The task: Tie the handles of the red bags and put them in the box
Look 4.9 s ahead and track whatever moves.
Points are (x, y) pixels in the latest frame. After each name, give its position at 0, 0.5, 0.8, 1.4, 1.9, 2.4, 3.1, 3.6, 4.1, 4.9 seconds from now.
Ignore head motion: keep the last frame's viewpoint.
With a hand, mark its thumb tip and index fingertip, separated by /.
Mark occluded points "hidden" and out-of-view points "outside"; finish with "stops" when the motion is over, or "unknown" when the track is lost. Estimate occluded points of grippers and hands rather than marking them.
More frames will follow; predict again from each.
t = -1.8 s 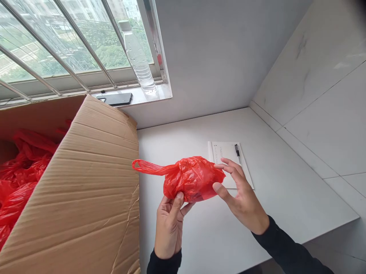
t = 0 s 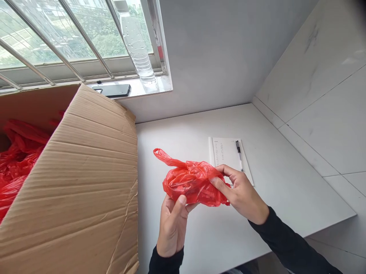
red plastic bag: (194, 183) (192, 189) (193, 189) (196, 186) (197, 192) (184, 189) (195, 201) (193, 201) (196, 202) (202, 213)
left hand: (183, 191)/(186, 180) (182, 190)/(184, 182) (173, 189)/(182, 180) (192, 200)/(186, 185) (177, 192)/(181, 180) (176, 189)/(183, 183) (196, 210)/(193, 195) (184, 198)/(188, 185) (195, 211)/(192, 193) (190, 199)/(198, 192)
right hand: (211, 177)/(209, 180) (207, 187)/(206, 177) (208, 183)/(207, 179) (212, 179)/(211, 177) (209, 186)/(208, 179) (198, 246)/(181, 256) (205, 188)/(203, 187) (200, 196)/(200, 182) (204, 193)/(203, 179) (206, 187)/(203, 180)

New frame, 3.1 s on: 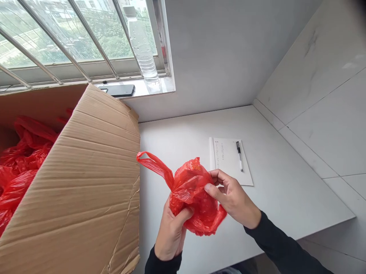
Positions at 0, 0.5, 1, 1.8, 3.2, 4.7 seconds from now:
red plastic bag: (196, 196) (194, 196) (196, 197) (202, 208) (192, 189) (199, 206)
left hand: (196, 205)/(193, 191) (185, 193)/(189, 182) (195, 206)/(192, 189) (191, 194)/(198, 188) (191, 203)/(181, 177) (197, 203)/(197, 204)
right hand: (205, 184)/(203, 183) (201, 192)/(200, 179) (204, 189)/(203, 176) (206, 183)/(203, 176) (206, 197)/(205, 170) (204, 186)/(202, 186)

